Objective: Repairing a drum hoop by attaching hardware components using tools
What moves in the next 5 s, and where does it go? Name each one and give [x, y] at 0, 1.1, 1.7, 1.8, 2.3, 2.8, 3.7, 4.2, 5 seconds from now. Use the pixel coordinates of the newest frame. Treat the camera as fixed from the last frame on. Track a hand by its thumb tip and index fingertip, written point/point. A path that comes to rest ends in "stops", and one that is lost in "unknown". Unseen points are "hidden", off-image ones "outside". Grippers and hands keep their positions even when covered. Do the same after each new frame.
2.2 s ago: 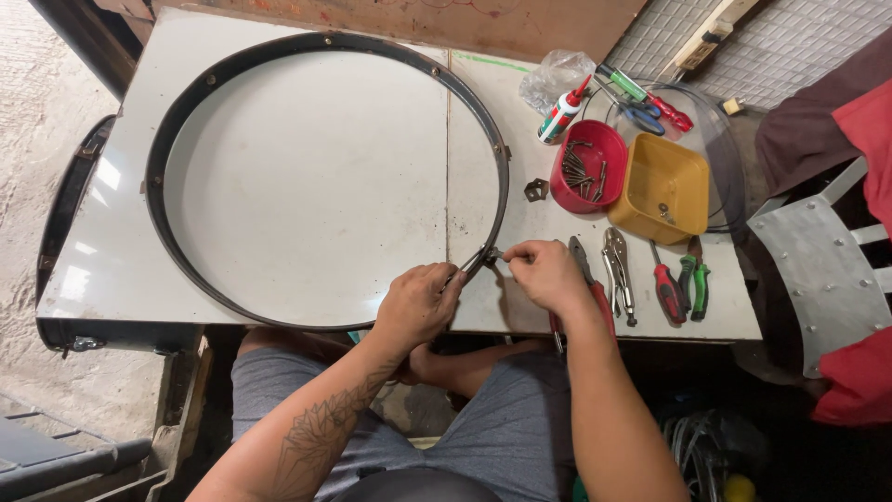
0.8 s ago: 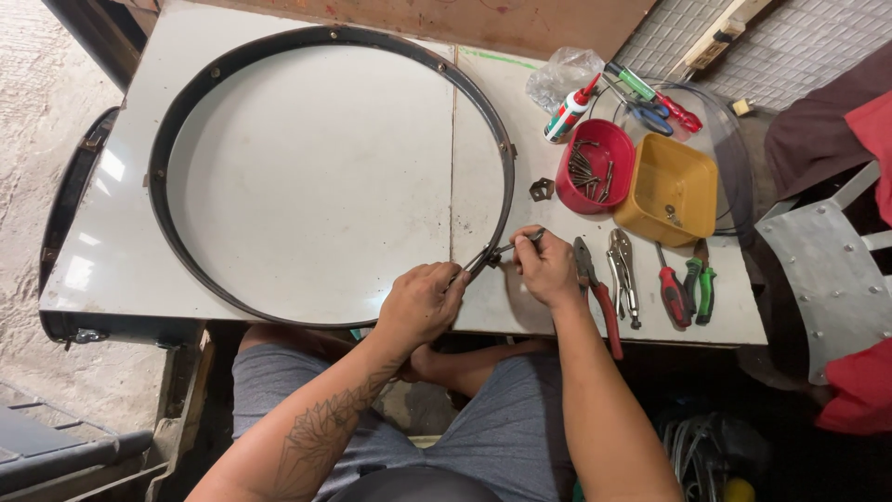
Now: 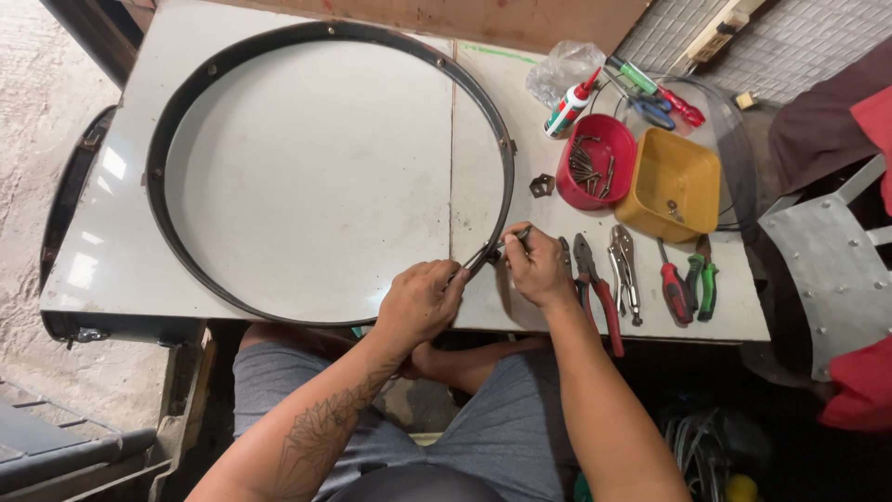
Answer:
black drum hoop: [329, 174] [321, 181] [323, 186] [323, 186] [323, 186] [323, 186] [320, 188] [310, 171] [305, 166]
slim silver wrench: [466, 265] [459, 275] [465, 259] [470, 257] [494, 236] [482, 251] [461, 275] [352, 305] [418, 251]
dark steel wrench: [514, 238] [517, 230] [518, 235] [518, 233] [521, 228] [515, 231] [556, 253] [535, 284] [528, 269]
left hand: [465, 273]/[459, 273] [442, 300]/[437, 301] [459, 271]/[444, 283] [460, 268]/[445, 280] [496, 231]/[476, 237] [488, 245]/[472, 256] [445, 301]/[435, 303] [325, 310]/[311, 317] [399, 277]/[393, 284]
right hand: [513, 236]/[503, 240] [511, 221]/[502, 232] [510, 227]/[505, 235] [511, 226]/[506, 234] [509, 226]/[506, 233] [507, 226]/[504, 231] [560, 243]/[546, 249] [534, 271]/[528, 273] [528, 268]/[530, 263]

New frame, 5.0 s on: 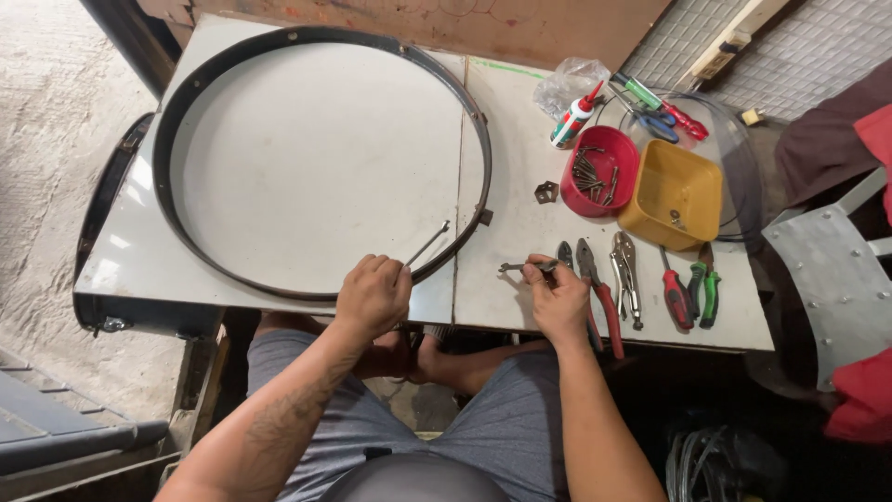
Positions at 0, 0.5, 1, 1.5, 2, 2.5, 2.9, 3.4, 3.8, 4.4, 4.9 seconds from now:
slim silver wrench: [424, 247] [423, 285] [421, 284] [420, 285] [420, 284] [422, 283] [427, 255] [434, 252] [440, 250] [448, 247] hidden
dark steel wrench: [528, 266] [518, 249] [510, 237] [512, 215] [500, 248] stops
left hand: [405, 271]/[399, 278] [396, 301]/[391, 309] [396, 300]/[390, 307] [394, 301]/[389, 307] [395, 300]/[389, 307] [397, 299]/[391, 307] [415, 271]/[399, 281] [462, 227]/[452, 230] [486, 210]/[479, 210] [422, 264]/[417, 269] [455, 226]/[449, 233]
right hand: [528, 266]/[531, 261] [515, 249]/[519, 244] [499, 235]/[503, 232] [506, 210]/[510, 205] [490, 253]/[495, 241] [488, 244]/[493, 234] [485, 243]/[490, 232] [494, 244]/[493, 233] stops

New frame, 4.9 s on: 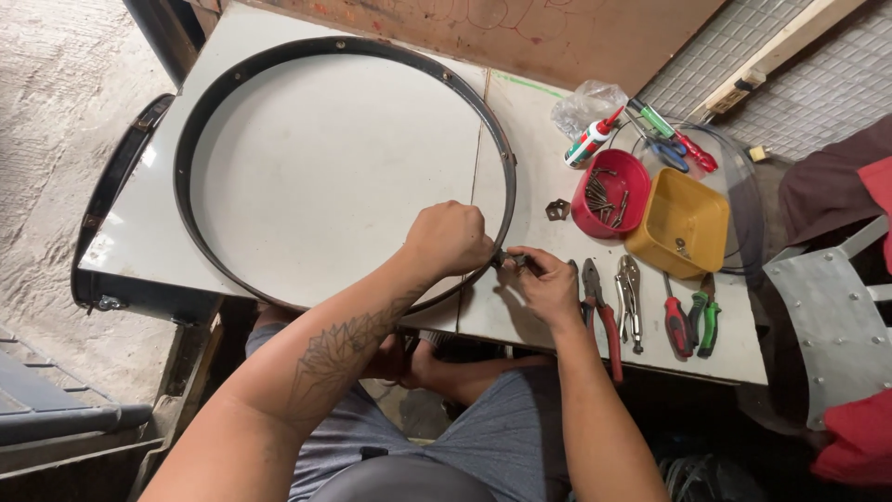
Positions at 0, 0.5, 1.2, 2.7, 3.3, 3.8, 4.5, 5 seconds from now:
left hand: [473, 239]/[465, 246] [489, 251]/[475, 254] [432, 274]/[427, 277] [436, 283]/[431, 288] [451, 262]/[436, 266] [480, 241]/[470, 242] [436, 284]/[429, 288] [443, 275]/[425, 279]

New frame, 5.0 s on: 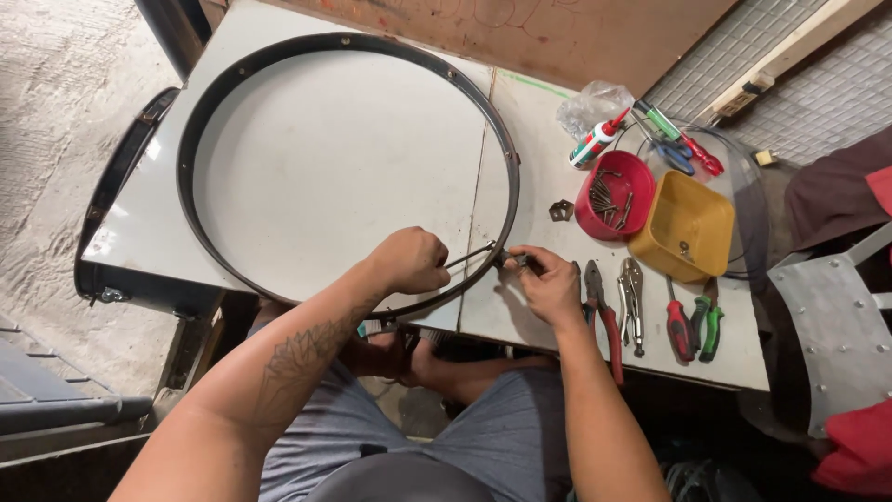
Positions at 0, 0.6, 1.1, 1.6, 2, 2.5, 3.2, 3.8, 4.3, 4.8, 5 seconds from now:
slim silver wrench: [466, 257] [489, 246] [492, 251] [470, 268] [461, 259] [486, 243] [484, 245] [467, 264] [476, 249] [506, 237] [496, 244]
left hand: [446, 273]/[428, 276] [472, 244]/[460, 248] [486, 257]/[466, 261] [445, 285]/[436, 289] [439, 279]/[425, 283] [468, 249]/[453, 254] [467, 253]/[448, 256] [440, 283]/[429, 283] [458, 258]/[442, 261] [503, 240]/[481, 245] [488, 257]/[465, 260]
right hand: [504, 261]/[509, 253] [515, 271]/[513, 254] [520, 271]/[514, 254] [518, 270]/[512, 255] [516, 267]/[515, 254] stops

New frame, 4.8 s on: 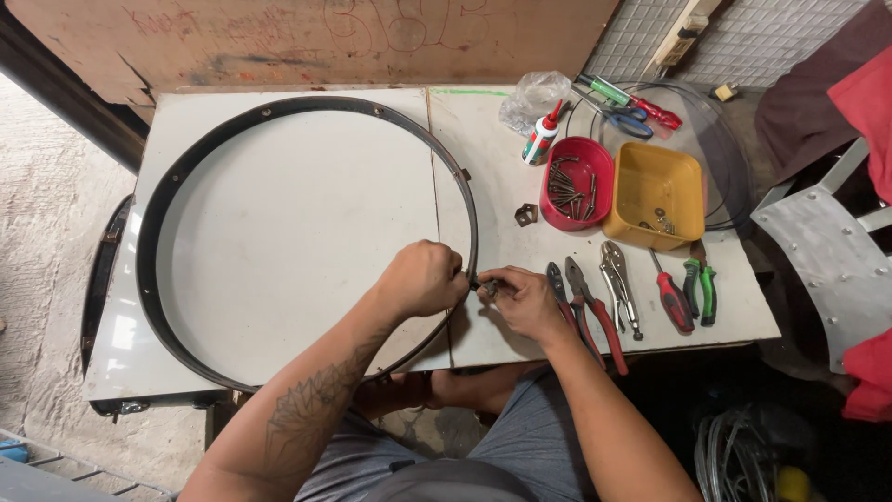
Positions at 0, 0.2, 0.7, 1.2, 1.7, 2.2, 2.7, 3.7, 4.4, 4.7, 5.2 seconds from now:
slim silver wrench: [463, 273] [456, 282] [444, 302] [430, 301] [446, 281] [455, 281] [442, 301] [451, 280] [443, 294] [444, 299] [436, 295]
left hand: [461, 277]/[441, 288] [451, 297]/[430, 306] [425, 331]/[412, 333] [412, 324]/[395, 330] [431, 291]/[416, 296] [444, 291]/[424, 302] [418, 326]/[408, 332] [435, 286]/[420, 294] [428, 317]/[415, 321] [418, 330]/[413, 333] [421, 311]/[402, 319]

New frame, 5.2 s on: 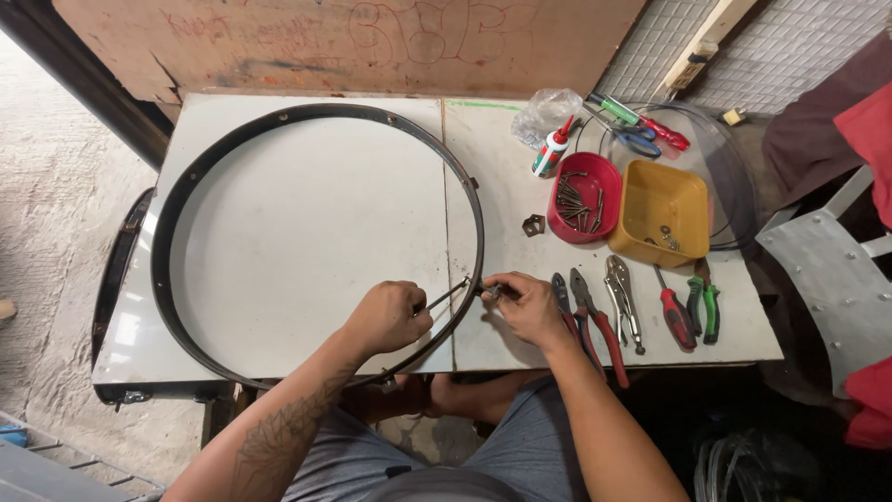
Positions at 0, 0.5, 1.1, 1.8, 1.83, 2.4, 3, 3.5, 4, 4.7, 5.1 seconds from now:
black drum hoop: [318, 247] [318, 247] [318, 247] [317, 250] [318, 251] [320, 253] [358, 235] stops
slim silver wrench: [443, 297] [465, 276] [451, 305] [429, 281] [428, 276] [457, 313] [349, 295] [366, 296] [462, 275] [480, 288] [490, 296]
dark steel wrench: [496, 290] [496, 288] [495, 288] [511, 288] [516, 289] [548, 290] [537, 283] [533, 271] [531, 263] stops
left hand: [428, 313]/[409, 319] [457, 272]/[438, 279] [425, 332]/[421, 336] [409, 315]/[403, 325] [413, 313]/[406, 322] [434, 358]/[431, 360] [338, 330]/[330, 333] [354, 325]/[346, 328] [457, 277]/[443, 284] [513, 245]/[494, 255] [483, 314]/[466, 316]
right hand: [483, 296]/[485, 285] [487, 296]/[483, 285] [481, 296]/[483, 285] [508, 295]/[504, 287] [512, 294]/[508, 287] [545, 297]/[546, 288] [533, 287]/[534, 281] [524, 274]/[526, 269] [522, 267]/[524, 258] [526, 269]/[528, 262] [523, 263]/[523, 257]

